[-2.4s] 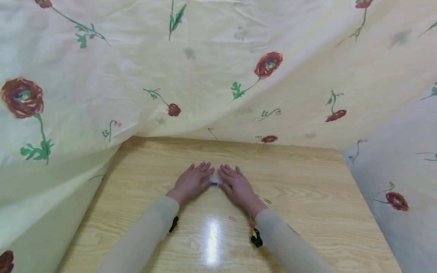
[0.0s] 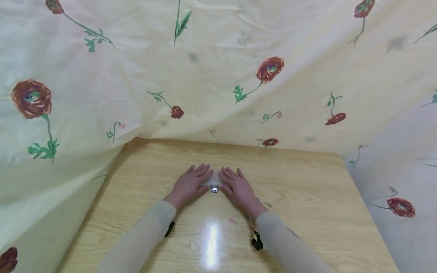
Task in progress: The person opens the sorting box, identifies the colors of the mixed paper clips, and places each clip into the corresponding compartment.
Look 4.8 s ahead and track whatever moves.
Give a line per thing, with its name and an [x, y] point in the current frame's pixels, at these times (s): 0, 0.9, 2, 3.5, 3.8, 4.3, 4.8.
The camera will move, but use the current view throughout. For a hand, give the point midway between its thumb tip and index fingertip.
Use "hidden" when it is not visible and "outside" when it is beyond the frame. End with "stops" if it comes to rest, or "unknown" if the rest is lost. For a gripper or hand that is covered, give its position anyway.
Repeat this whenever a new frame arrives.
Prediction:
left hand: [218, 179] [211, 180] [209, 181] [205, 178] stops
right hand: [226, 179] [227, 182] [234, 182] [235, 177] stops

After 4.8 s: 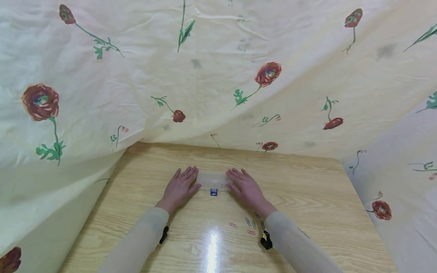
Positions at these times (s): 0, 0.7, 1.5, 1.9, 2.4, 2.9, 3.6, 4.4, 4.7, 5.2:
right hand: [234, 179] [235, 167] [235, 160] [235, 163] [237, 175] [236, 175] [236, 174] [239, 179] [242, 191] [242, 209]

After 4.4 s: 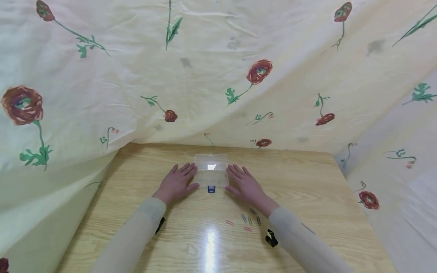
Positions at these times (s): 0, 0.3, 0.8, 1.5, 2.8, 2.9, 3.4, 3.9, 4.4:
right hand: [233, 178] [236, 190] [237, 208] [235, 217] [236, 223] [236, 223] [236, 223] [236, 223] [237, 219]

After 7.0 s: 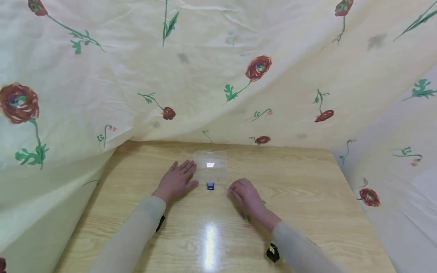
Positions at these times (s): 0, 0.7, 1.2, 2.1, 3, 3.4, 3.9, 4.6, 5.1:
pink paper clip: [228, 191] [222, 168] [221, 171] [223, 178] stops
right hand: [237, 191] [229, 169] [229, 171] [237, 183] [248, 204] [251, 205] [256, 197] stops

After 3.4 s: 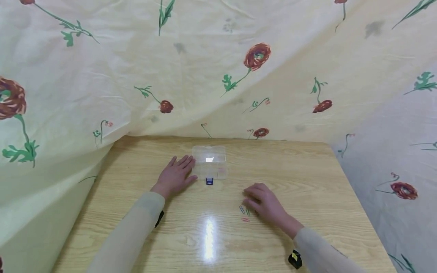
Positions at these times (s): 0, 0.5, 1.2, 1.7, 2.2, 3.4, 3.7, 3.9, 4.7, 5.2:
blue paper clip: [249, 190] [249, 190] [248, 190] [248, 189] [245, 185] [214, 163] stops
right hand: [251, 197] [256, 189] [255, 190] [255, 190] [252, 186] [221, 164] [223, 163] [228, 164] [247, 181] [250, 195]

